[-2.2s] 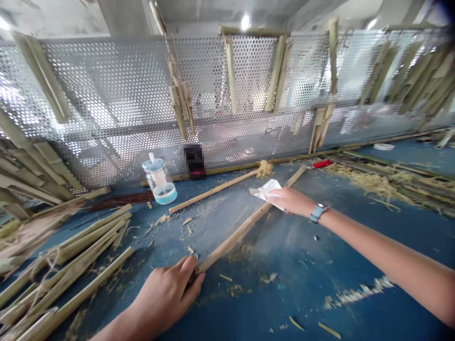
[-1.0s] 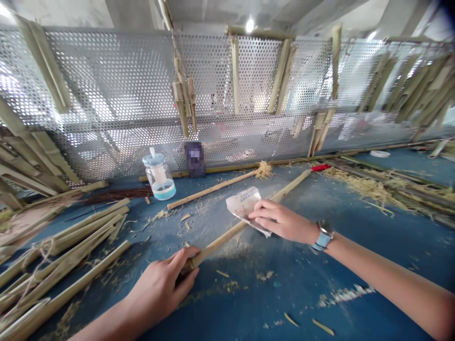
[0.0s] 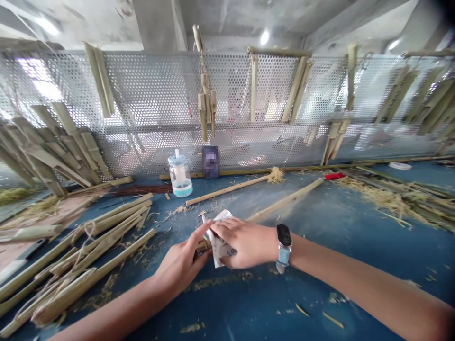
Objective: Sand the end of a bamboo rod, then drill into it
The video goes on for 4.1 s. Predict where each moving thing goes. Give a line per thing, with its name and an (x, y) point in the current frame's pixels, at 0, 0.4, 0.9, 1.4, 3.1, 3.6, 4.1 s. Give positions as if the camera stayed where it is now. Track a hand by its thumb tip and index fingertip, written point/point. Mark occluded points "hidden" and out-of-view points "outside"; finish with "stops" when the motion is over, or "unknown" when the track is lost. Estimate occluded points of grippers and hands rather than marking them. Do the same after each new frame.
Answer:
pale bamboo rod with holes: (264, 213) (274, 206) (277, 198) (293, 196) hidden (310, 139) (293, 133)
white sandpaper sheet: (222, 239) (222, 246) (215, 230) (203, 206) (234, 181) (235, 179) hidden
left hand: (206, 250)/(210, 226) (201, 252)/(204, 241) (197, 214)/(203, 206) (200, 206)/(195, 205) (234, 182)/(221, 179) (235, 186)/(226, 186) unknown
right hand: (220, 264)/(206, 233) (235, 246)/(225, 226) (236, 218)/(234, 218) (223, 213)/(229, 212) unknown

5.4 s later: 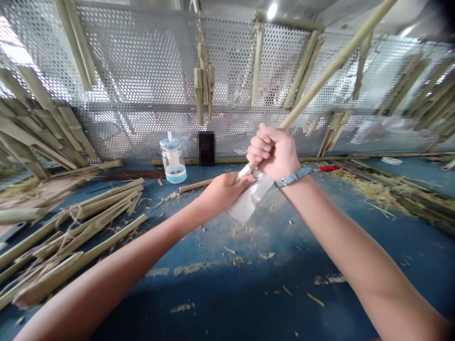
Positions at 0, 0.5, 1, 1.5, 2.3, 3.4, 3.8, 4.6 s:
pale bamboo rod with holes: (302, 103) (331, 104) (338, 104) (344, 101) (337, 122) (286, 112) (306, 117) (285, 128)
white sandpaper sheet: (250, 195) (258, 201) (256, 205) (250, 182) (240, 174) (253, 210) (264, 212) (259, 215)
left hand: (249, 179)/(241, 189) (258, 182)/(242, 190) (259, 185)/(241, 192) (252, 182)/(235, 190) (240, 178)/(226, 176) (262, 199)/(251, 205) (260, 208)/(254, 211) (256, 212)/(253, 214)
right hand: (262, 124)/(276, 143) (295, 112)/(306, 134) (303, 105)/(306, 137) (293, 119)/(293, 146) (283, 125)/(292, 146) (252, 140)/(276, 149) (265, 132)/(292, 142) (249, 149)/(277, 156)

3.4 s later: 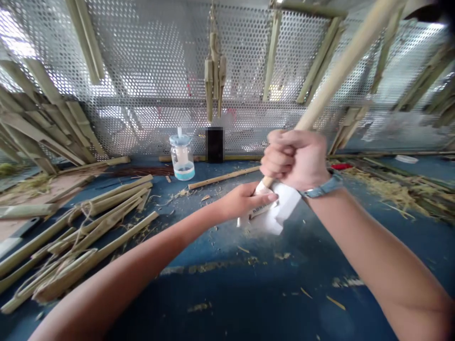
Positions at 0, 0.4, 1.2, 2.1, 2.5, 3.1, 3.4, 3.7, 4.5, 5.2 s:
pale bamboo rod with holes: (316, 104) (343, 110) (318, 123) (339, 130) (343, 149) (352, 152) (304, 137) (326, 136) (398, 113) (375, 111)
white sandpaper sheet: (270, 209) (280, 212) (274, 215) (254, 193) (242, 180) (250, 188) (263, 227) (251, 186) (261, 221) (272, 240)
left hand: (280, 199)/(266, 204) (277, 207)/(269, 210) (271, 212)/(267, 213) (255, 198)/(245, 198) (243, 188)/(238, 187) (250, 195)/(242, 194) (271, 204)/(258, 219) (251, 193)/(245, 193) (288, 223)/(267, 221) (292, 228)/(270, 230)
right hand: (277, 136)/(299, 146) (294, 127)/(321, 138) (276, 145)/(303, 154) (285, 142)/(295, 160) (277, 149)/(287, 163) (274, 155)/(285, 170) (276, 144)/(288, 165) (283, 136)/(292, 154) (352, 123)/(347, 149) (336, 112)/(329, 153)

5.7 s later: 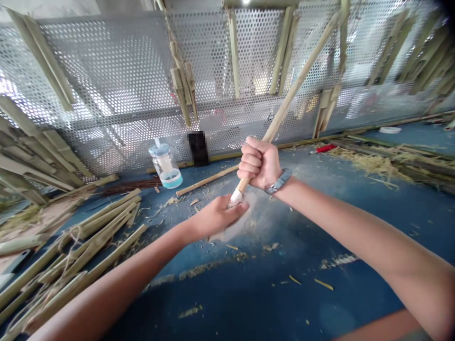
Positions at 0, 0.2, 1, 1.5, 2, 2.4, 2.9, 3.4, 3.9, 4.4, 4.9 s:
pale bamboo rod with holes: (277, 120) (284, 116) (290, 117) (284, 119) (295, 111) (276, 165) (260, 175) (258, 179) (259, 181) (276, 194) (283, 185)
white sandpaper sheet: (236, 201) (240, 211) (233, 209) (238, 212) (236, 206) (231, 210) (233, 225) (233, 237) stops
left hand: (246, 204)/(232, 214) (256, 211)/(238, 221) (228, 192)/(232, 202) (235, 197)/(235, 207) (231, 192)/(231, 194) (221, 198)/(222, 178) (219, 231)/(216, 229) (225, 243)/(225, 219) (232, 254)/(224, 219) stops
right hand: (247, 138)/(261, 157) (254, 136)/(267, 150) (261, 121)/(276, 142) (256, 135)/(271, 148) (271, 122)/(278, 138) (266, 155)/(270, 173) (250, 190)/(260, 194) (228, 228)/(223, 227) (233, 226)/(226, 226) (232, 238)/(226, 237) (232, 228)/(230, 229)

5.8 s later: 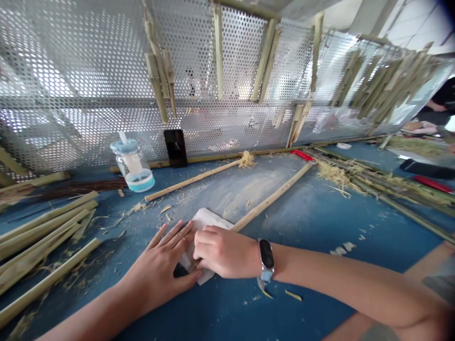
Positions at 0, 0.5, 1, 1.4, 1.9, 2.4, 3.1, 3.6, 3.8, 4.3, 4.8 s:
pale bamboo rod with holes: (263, 206) (265, 199) (270, 187) (274, 186) (273, 185) (271, 188) (273, 190) (271, 194) (270, 198) stops
right hand: (197, 261)/(198, 259) (204, 249)/(206, 247) (211, 228)/(214, 228) (212, 226)/(216, 226) (210, 226)/(214, 225) (218, 223)/(218, 216) (217, 221)/(219, 222) (213, 233)/(218, 230) (207, 245)/(210, 240) (211, 244)/(211, 236) (207, 257)/(210, 248)

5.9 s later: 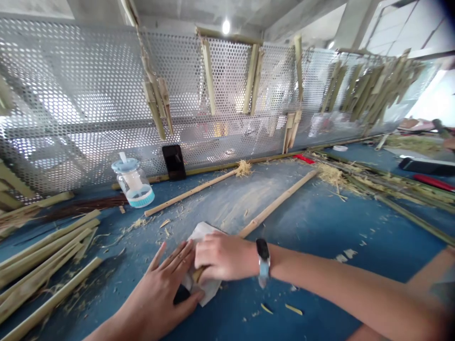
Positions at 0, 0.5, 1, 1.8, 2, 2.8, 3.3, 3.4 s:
pale bamboo rod with holes: (266, 213) (269, 203) (272, 196) (273, 194) (269, 197) (270, 203) (273, 202) (271, 205)
white sandpaper sheet: (205, 263) (207, 264) (211, 262) (214, 285) (200, 260) stops
left hand: (198, 292)/(202, 250) (198, 292)/(202, 248) (201, 296)/(202, 248) (204, 310)/(203, 285) (194, 278)/(192, 263) (201, 292)/(195, 258) stops
right hand: (200, 277)/(204, 267) (210, 254)/(212, 251) (217, 234)/(219, 234) (223, 222)/(224, 223) (216, 229)/(217, 227) (207, 248)/(211, 248) (215, 238)/(219, 239) (213, 243)/(217, 246)

